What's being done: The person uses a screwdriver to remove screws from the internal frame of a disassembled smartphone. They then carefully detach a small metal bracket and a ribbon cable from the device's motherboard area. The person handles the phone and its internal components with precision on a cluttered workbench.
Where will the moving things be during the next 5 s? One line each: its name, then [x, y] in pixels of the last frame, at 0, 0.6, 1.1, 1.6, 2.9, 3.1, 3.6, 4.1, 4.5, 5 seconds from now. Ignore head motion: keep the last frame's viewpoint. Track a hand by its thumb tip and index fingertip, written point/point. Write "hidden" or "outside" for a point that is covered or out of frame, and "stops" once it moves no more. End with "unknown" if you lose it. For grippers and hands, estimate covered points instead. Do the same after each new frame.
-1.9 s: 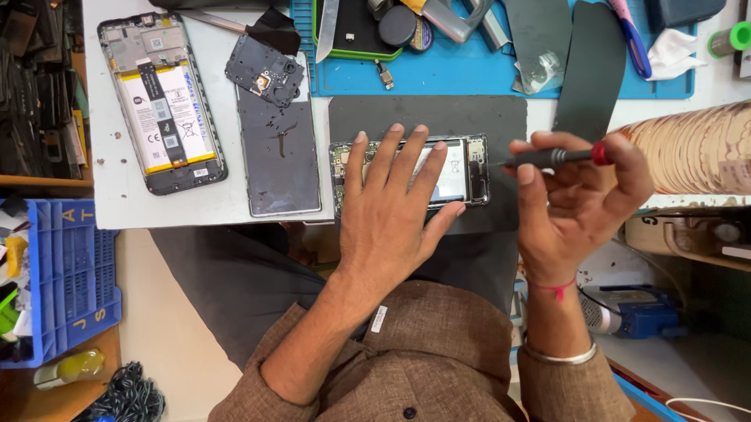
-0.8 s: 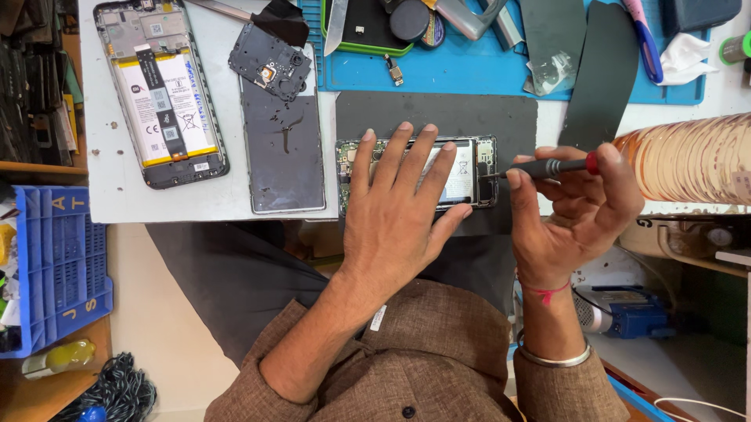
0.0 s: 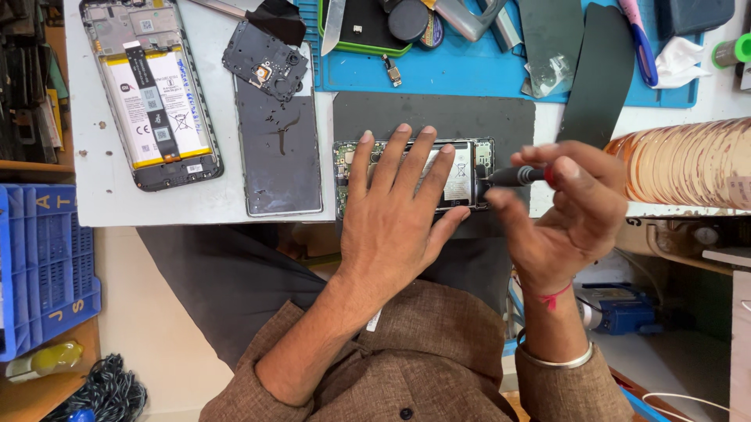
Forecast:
gray precision screwdriver with red cap: [523, 176] [530, 176] [536, 165] [515, 164] [561, 177] [543, 181] [551, 182] [542, 188] [544, 167] [546, 169]
right hand: [500, 193]/[573, 169] [522, 179]/[569, 153] [539, 178]/[575, 146] [491, 187]/[537, 145] [527, 186]/[613, 169] [515, 189]/[596, 172] [518, 187]/[602, 179] [540, 195]/[580, 183] [539, 184]/[587, 156] [543, 180]/[591, 154]

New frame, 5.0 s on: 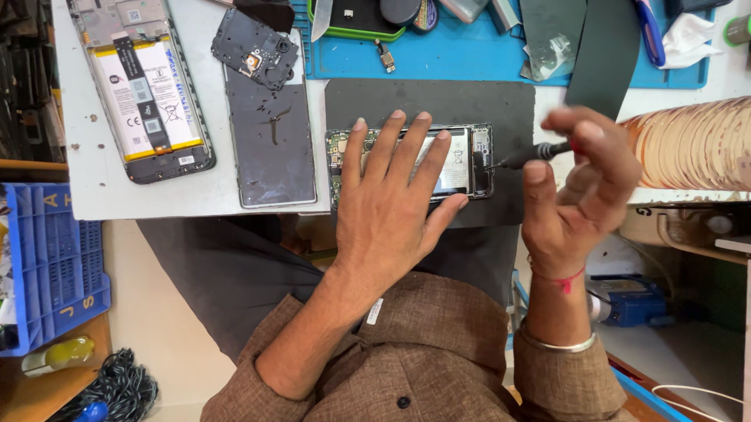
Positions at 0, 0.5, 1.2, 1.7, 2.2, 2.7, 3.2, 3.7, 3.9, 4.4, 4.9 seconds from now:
gray precision screwdriver with red cap: [543, 151] [548, 160] [543, 166] [556, 153] [567, 189] [550, 198] [545, 201] [550, 185] [542, 193] [549, 181] [560, 184]
right hand: [540, 163]/[590, 134] [559, 162]/[597, 146] [564, 171]/[587, 152] [549, 163]/[605, 141] [560, 197]/[627, 185] [530, 202]/[604, 197] [536, 211]/[594, 197] [545, 200]/[599, 178] [532, 205]/[592, 176] [510, 203]/[598, 177] [529, 198]/[609, 179]

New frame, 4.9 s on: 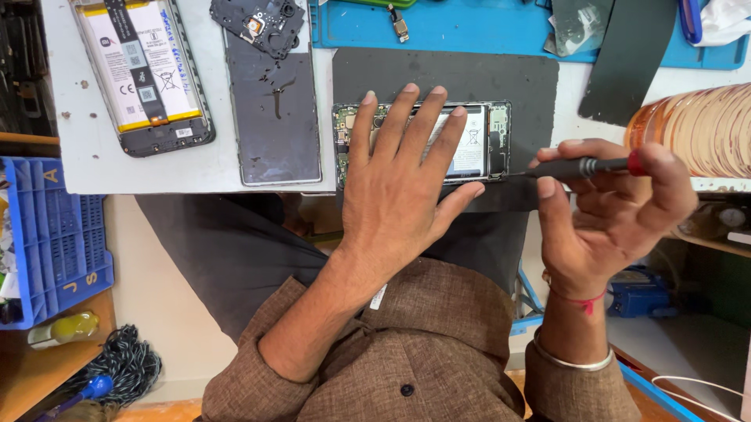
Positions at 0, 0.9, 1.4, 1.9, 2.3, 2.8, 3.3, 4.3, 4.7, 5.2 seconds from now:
gray precision screwdriver with red cap: [582, 168] [568, 180] [549, 196] [537, 191] [532, 195] [549, 181] [546, 186] [549, 167] [550, 163] [572, 76]
right hand: [546, 182]/[639, 163] [529, 188]/[622, 179] [533, 191]/[601, 201] [528, 199]/[586, 195] [511, 207]/[567, 192] [555, 188]/[604, 170] [539, 196]/[593, 168] [524, 179]/[601, 151] [516, 185]/[601, 150] [549, 95]/[623, 30]

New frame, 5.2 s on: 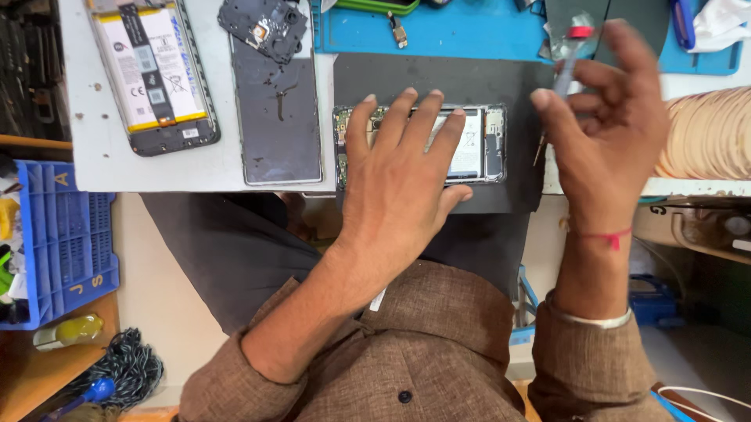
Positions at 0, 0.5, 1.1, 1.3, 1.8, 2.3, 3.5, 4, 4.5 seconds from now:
opened smartphone with green circuit board: [420, 144] [490, 104] [562, 120] [587, 100] [545, 60] [511, 65] [607, 86] [583, 124] [584, 123]
gray precision screwdriver with red cap: [563, 84] [694, 57] stops
left hand: [466, 193]/[457, 110] [522, 157]/[494, 47] [537, 28]/outside outside outside outside [103, 110]/[222, 44] [124, 147]/[262, 80] [88, 178]/[232, 88]
right hand: [544, 103]/[613, 41] [640, 132]/[650, 101] [655, 131]/[546, 72] [665, 129]/[558, 66] [512, 132]/[563, 47] [501, 135]/[552, 55] [650, 160]/[598, 74] [635, 163]/[574, 98] [643, 154]/[575, 98]

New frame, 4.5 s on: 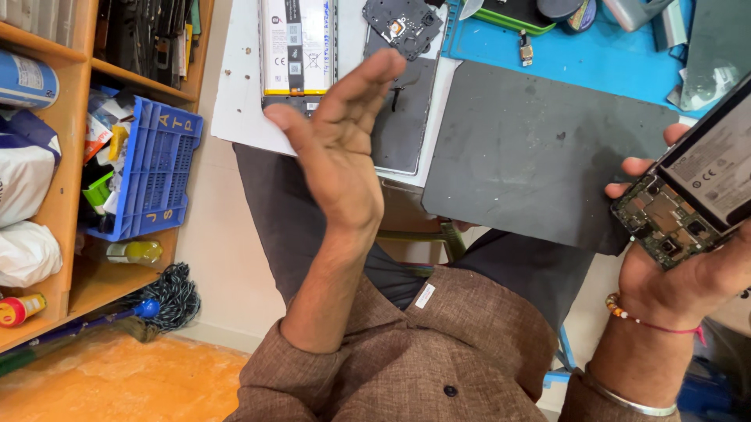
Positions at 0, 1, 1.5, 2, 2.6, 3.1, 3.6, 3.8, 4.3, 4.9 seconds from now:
opened smartphone with green circuit board: [702, 178] outside [700, 142] [679, 162] [701, 165] [504, 213] [514, 208] stops
gray precision screwdriver with red cap: outside outside outside outside outside outside outside [749, 103] [653, 119] [576, 131]
left hand: [267, 120]/[387, 74] [511, 57]/[574, 33] [545, 42]/[630, 23] [264, 126]/[355, 64] [316, 143]/[392, 74] [473, 141]/[547, 142] [440, 123]/[567, 134] [437, 125]/[564, 134] [456, 122]/[567, 137] [460, 118]/[537, 127]
right hand: outside/[693, 154] [750, 246]/outside [655, 202]/[687, 146] [670, 193]/[662, 134] [714, 212]/[683, 138] [686, 172]/[668, 172] [732, 123]/outside [726, 121]/outside [618, 142]/[749, 90] [547, 146]/[687, 109]

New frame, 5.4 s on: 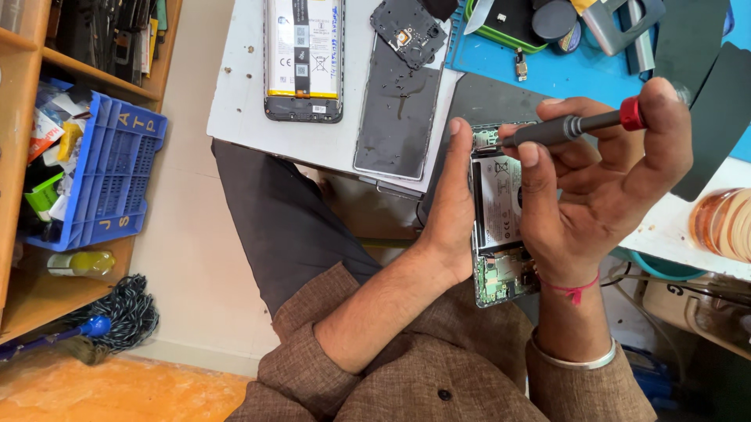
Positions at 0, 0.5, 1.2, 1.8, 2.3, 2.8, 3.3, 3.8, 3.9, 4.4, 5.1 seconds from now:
gray precision screwdriver with red cap: [563, 129] [558, 130] [543, 130] [540, 134] [552, 127] [582, 108] [584, 108] [577, 112] [580, 114] [581, 107] [561, 117]
left hand: [451, 128]/[518, 137] [449, 124]/[515, 136] [443, 128]/[529, 144] [447, 126]/[528, 144] [448, 124]/[530, 140] [448, 125]/[540, 141] [451, 126]/[540, 140] [448, 128]/[540, 145] [447, 128]/[540, 147] [446, 129]/[534, 139] [450, 126]/[529, 140]
right hand: [527, 152]/[643, 120] [522, 149]/[641, 110] [533, 151]/[615, 107] [521, 146]/[603, 101] [533, 141]/[635, 97] [560, 132]/[673, 96] [554, 128]/[670, 90] [557, 134]/[663, 88] [559, 134]/[666, 91] [550, 134]/[667, 89] [529, 135]/[642, 95]

